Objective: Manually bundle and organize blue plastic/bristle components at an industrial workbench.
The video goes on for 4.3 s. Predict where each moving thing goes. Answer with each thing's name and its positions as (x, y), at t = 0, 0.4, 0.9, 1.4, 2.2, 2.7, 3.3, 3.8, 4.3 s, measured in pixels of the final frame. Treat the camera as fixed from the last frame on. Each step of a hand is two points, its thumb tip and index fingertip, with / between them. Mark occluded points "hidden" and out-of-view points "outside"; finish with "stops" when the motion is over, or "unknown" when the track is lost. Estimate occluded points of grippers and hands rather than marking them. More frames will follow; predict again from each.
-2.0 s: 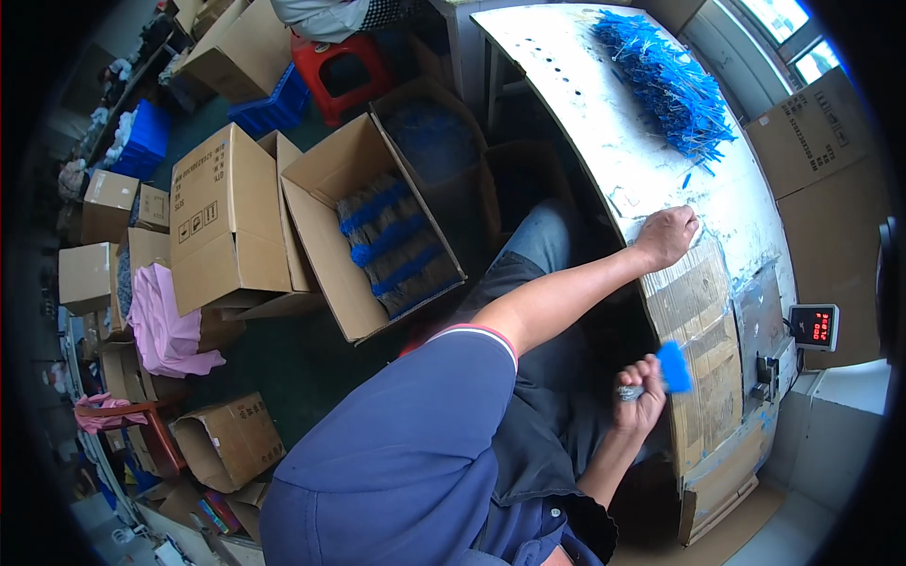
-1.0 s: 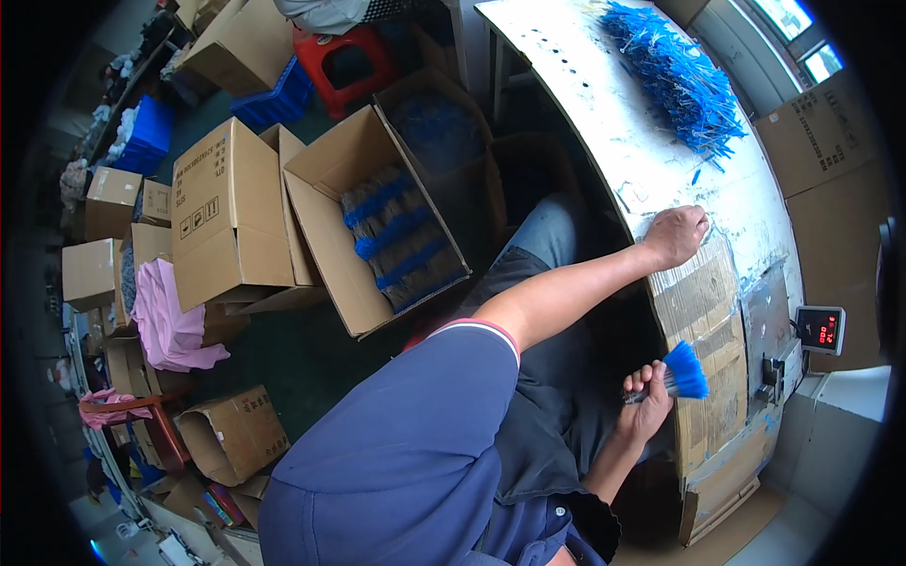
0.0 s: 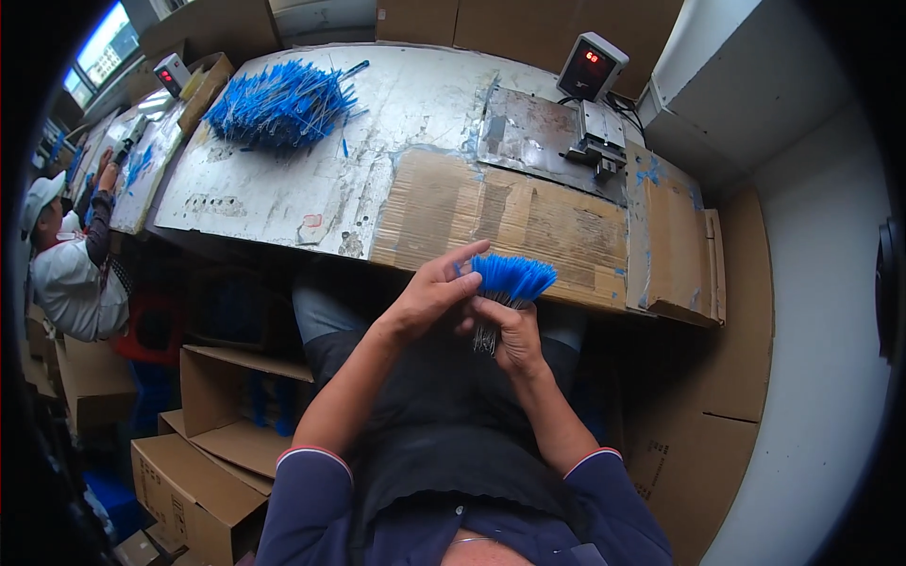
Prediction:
large bundle of blue-tipped metal pins: (504, 290) (526, 282) (558, 287) (609, 264) (626, 199) (624, 180) (628, 183) (627, 197) (626, 193)
small bunch of blue-tipped metal pins: hidden hidden hidden (574, 225) hidden hidden (590, 160) stops
left hand: (482, 279)/(488, 251) (505, 268)/(507, 249) (536, 270)/(532, 263) (574, 236)/(572, 235) (553, 137)/(550, 139) (558, 141)/(556, 140) (572, 152)/(567, 146) (575, 165)/(574, 161) (567, 157)/(568, 154)
right hand: (478, 300)/(476, 284) (500, 291)/(500, 283) (538, 291)/(541, 290) (591, 263)/(592, 262) (598, 200)/(604, 200) (597, 185)/(601, 186) (603, 181)/(606, 184) (606, 197)/(609, 197) (602, 198)/(603, 200)

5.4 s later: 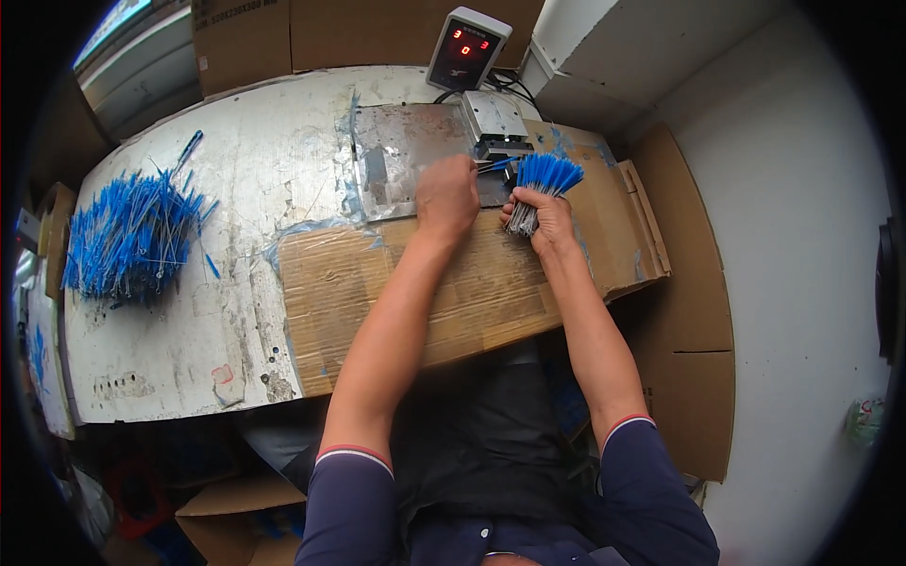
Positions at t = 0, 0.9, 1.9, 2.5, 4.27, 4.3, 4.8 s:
large bundle of blue-tipped metal pins: (539, 185) (537, 174) (541, 189) (520, 189) (539, 179) (541, 178) (544, 190)
small bunch of blue-tipped metal pins: (494, 166) (479, 142) (496, 165) (505, 145) (499, 152) stops
left hand: (473, 173)/(469, 168) (456, 161)/(452, 160) (474, 175)/(472, 171) (484, 167)/(481, 165) (473, 171)/(471, 171) stops
right hand: (517, 187)/(519, 191) (505, 189)/(510, 191) (518, 192)/(520, 193) (497, 198)/(498, 196) (513, 183)/(516, 183) (514, 183)/(517, 182) (521, 194)/(523, 192)

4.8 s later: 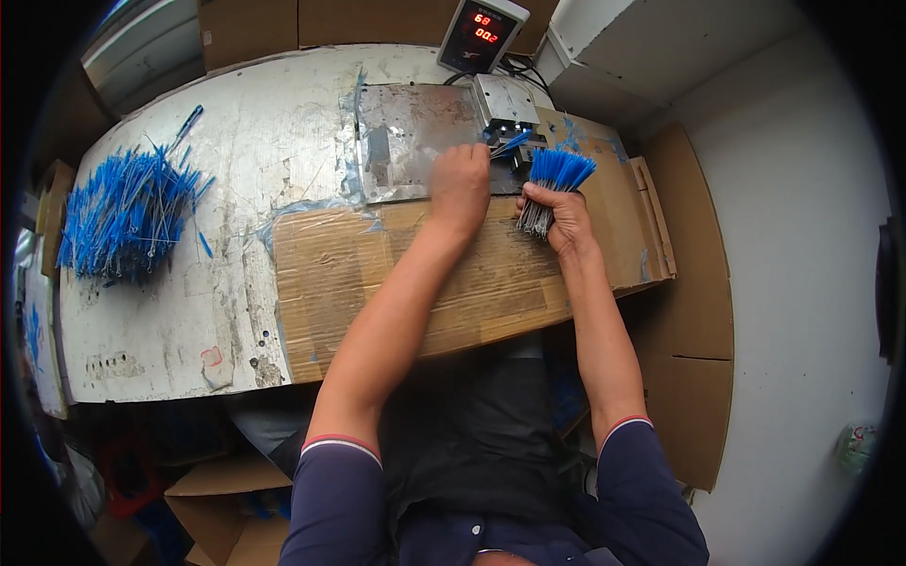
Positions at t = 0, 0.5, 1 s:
left hand: (482, 162)/(483, 160) (483, 152)/(480, 149) (497, 153)/(498, 148)
right hand: (529, 184)/(531, 182) (517, 187)/(523, 183) (511, 191)/(516, 185)

